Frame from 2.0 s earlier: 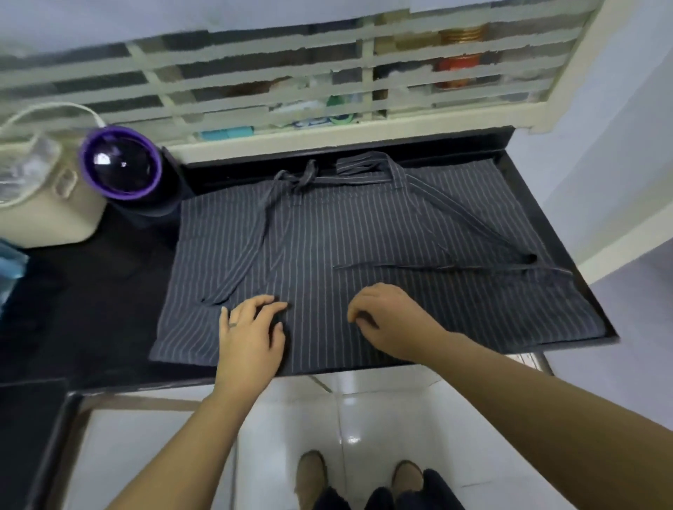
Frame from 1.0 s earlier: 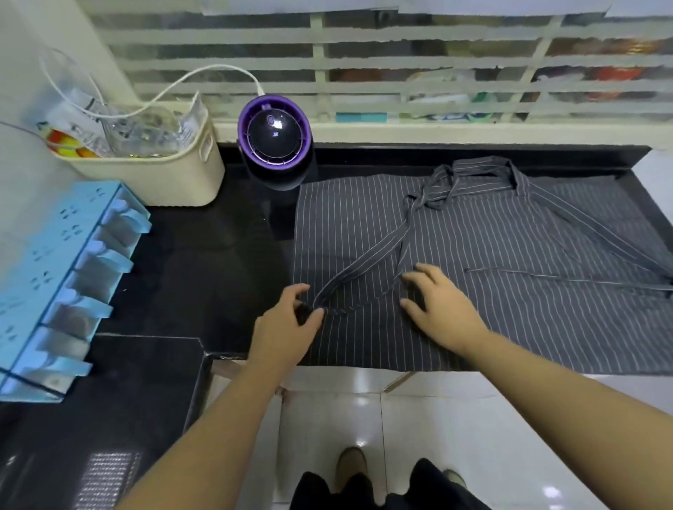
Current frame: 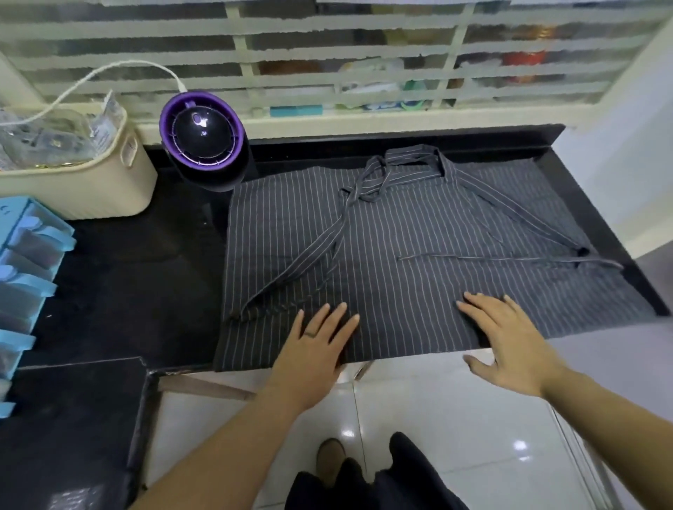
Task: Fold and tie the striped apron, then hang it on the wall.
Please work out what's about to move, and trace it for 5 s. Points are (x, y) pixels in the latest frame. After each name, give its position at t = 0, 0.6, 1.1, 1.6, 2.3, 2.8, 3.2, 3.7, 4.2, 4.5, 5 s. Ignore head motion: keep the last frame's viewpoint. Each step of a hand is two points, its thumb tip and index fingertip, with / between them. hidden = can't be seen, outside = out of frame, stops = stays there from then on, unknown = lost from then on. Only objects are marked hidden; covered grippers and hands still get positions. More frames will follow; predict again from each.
dark gray striped apron: (410, 261) (429, 274) (408, 269) (398, 247) (406, 237) (408, 230) (403, 233) (400, 241) (405, 265) stops
left hand: (347, 359)/(355, 309) (363, 351)/(360, 316) (372, 198)/(347, 178) (347, 156)/(345, 157) (332, 134)/(331, 134) (327, 116)/(339, 117) (326, 119)/(323, 110) (343, 148)/(342, 136) (372, 203)/(360, 193) (391, 275)/(384, 261) (325, 388)/(373, 327)
right hand: (464, 356)/(460, 312) (533, 342)/(504, 313) (430, 198)/(419, 195) (415, 186)/(401, 169) (461, 119)/(457, 124) (479, 95)/(465, 105) (466, 94)/(459, 118) (439, 166)/(434, 156) (432, 194)/(430, 168) (453, 270)/(441, 246) (513, 366)/(483, 307)

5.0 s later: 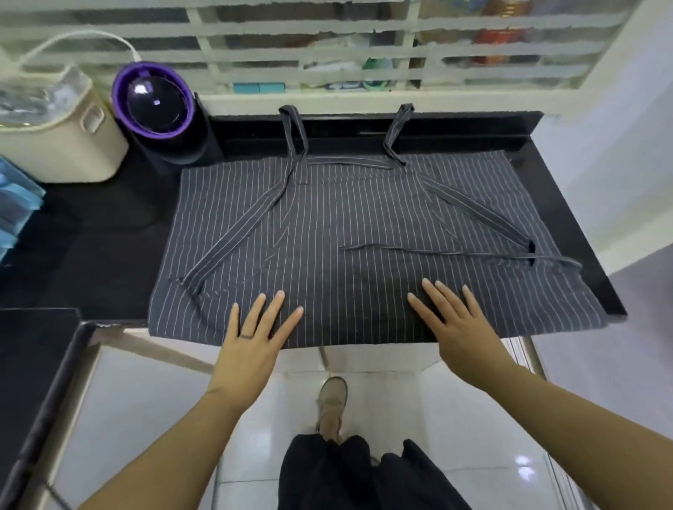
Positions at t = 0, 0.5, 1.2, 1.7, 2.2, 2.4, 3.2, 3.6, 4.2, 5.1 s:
dark gray striped apron: (357, 247) (363, 231) (366, 254) (362, 241) (356, 235) (358, 226) (358, 227) (358, 227) (350, 248) (351, 241)
left hand: (250, 358)/(295, 299) (198, 287)/(210, 285) (224, 191)/(234, 193) (238, 176)/(235, 181) (243, 172)/(234, 178) (236, 166)/(228, 168) (315, 217)/(318, 197) (308, 275)/(312, 245) (256, 251)/(247, 262) (204, 234)/(202, 235)
right hand: (446, 354)/(414, 289) (514, 280)/(505, 290) (468, 201)/(462, 202) (457, 189)/(462, 205) (364, 184)/(367, 186) (363, 173)/(368, 176) (425, 203)/(451, 190) (388, 270)/(387, 230) (446, 248)/(445, 255) (343, 226)/(352, 225)

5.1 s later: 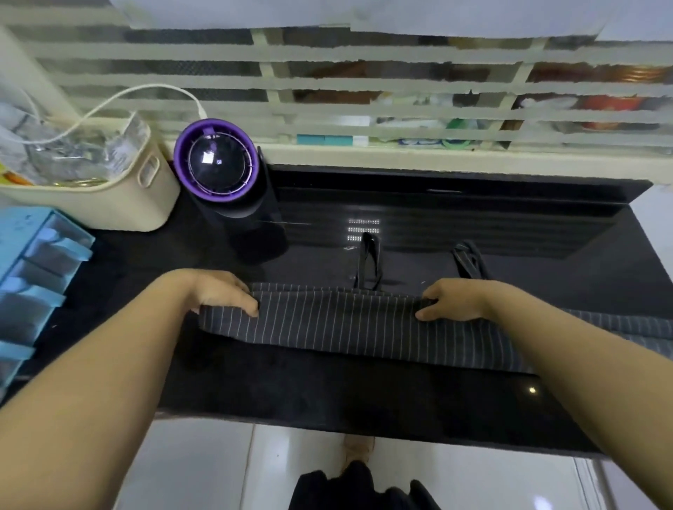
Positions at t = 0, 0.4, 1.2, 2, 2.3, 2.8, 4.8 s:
dark gray striped apron: (421, 329) (422, 327) (437, 325) (429, 326) (440, 324) (440, 324) outside
left hand: (259, 313)/(254, 307) (246, 278)/(238, 291) (395, 336)/(398, 296) (432, 337)/(429, 299) (443, 355)/(436, 304) (418, 344)/(433, 300) outside
right hand: (414, 313)/(419, 303) (411, 305)/(418, 312) (441, 306)/(464, 307) (565, 304)/(572, 304) (564, 298)/(561, 284) (476, 347)/(458, 303) outside

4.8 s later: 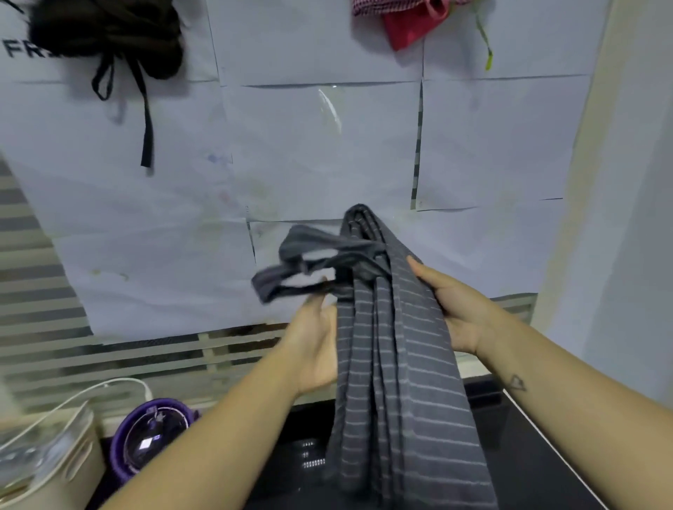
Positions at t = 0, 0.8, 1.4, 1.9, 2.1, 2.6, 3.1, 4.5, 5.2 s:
dark gray striped apron: (405, 368) (411, 381) (370, 363) (408, 359) (414, 368) (385, 370) (377, 362) (356, 385) (338, 334)
left hand: (335, 279)/(376, 299) (364, 314)/(397, 331) (357, 317)/(366, 312) (310, 308)/(315, 311) (363, 351)/(358, 277) (350, 324)/(358, 329) (332, 328)/(346, 332) (379, 336)/(375, 320) (309, 306)/(354, 315)
right hand: (395, 259)/(372, 277) (404, 266)/(388, 285) (360, 350)/(356, 342) (388, 321)/(380, 305) (389, 315)/(375, 314) (380, 345)/(390, 312) (402, 343)/(391, 349) (358, 376)/(352, 294) (357, 378)/(349, 339)

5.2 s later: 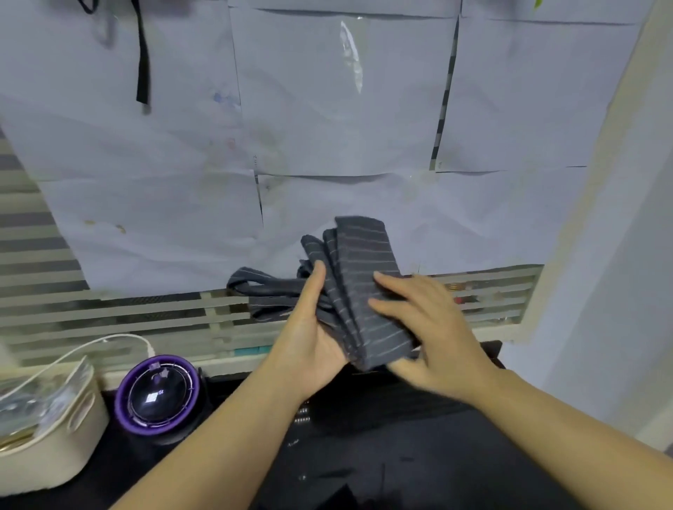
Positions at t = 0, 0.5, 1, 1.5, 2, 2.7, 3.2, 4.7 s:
dark gray striped apron: (357, 294) (369, 320) (408, 403) (376, 377) (381, 376) (404, 349) (395, 370) (378, 306)
left hand: (329, 263)/(373, 276) (348, 284)/(372, 295) (382, 318)/(414, 339) (356, 342)/(374, 353) (353, 312)/(372, 331) (360, 318)/(384, 324) (347, 289)/(374, 300) (313, 275)/(309, 287)
right hand: (376, 339)/(368, 300) (385, 281)/(396, 249) (385, 281)/(384, 280) (390, 300)/(375, 276) (378, 356)/(397, 347) (410, 290)/(439, 291) (398, 340)/(385, 319) (395, 295)/(398, 292)

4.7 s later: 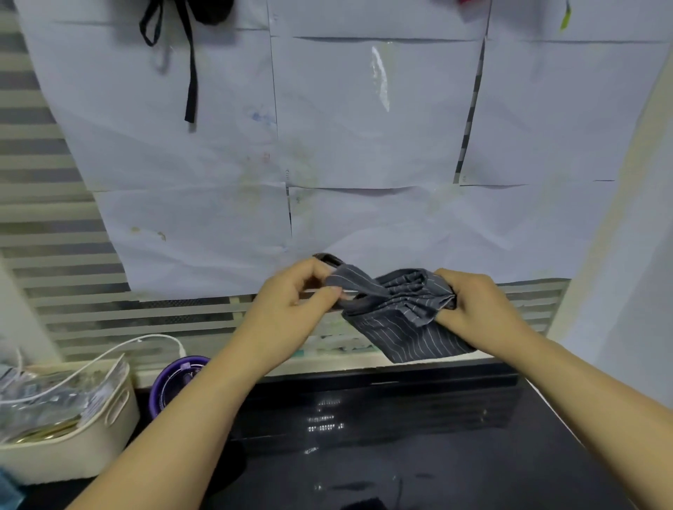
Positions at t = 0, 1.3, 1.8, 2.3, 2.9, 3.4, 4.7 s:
dark gray striped apron: (405, 313) (390, 357) (365, 336) (384, 333) (423, 345) (377, 317) (401, 336)
left hand: (345, 282)/(341, 293) (403, 351)/(370, 260) (347, 298)/(340, 230) (388, 332)/(383, 317) (399, 349)/(412, 347) (360, 277)/(348, 266) (376, 286)/(382, 289)
right hand: (421, 304)/(423, 301) (362, 335)/(372, 325) (353, 294)/(364, 273) (404, 291)/(405, 278) (405, 297)/(411, 312) (407, 299)/(400, 295) (390, 315)/(385, 301)

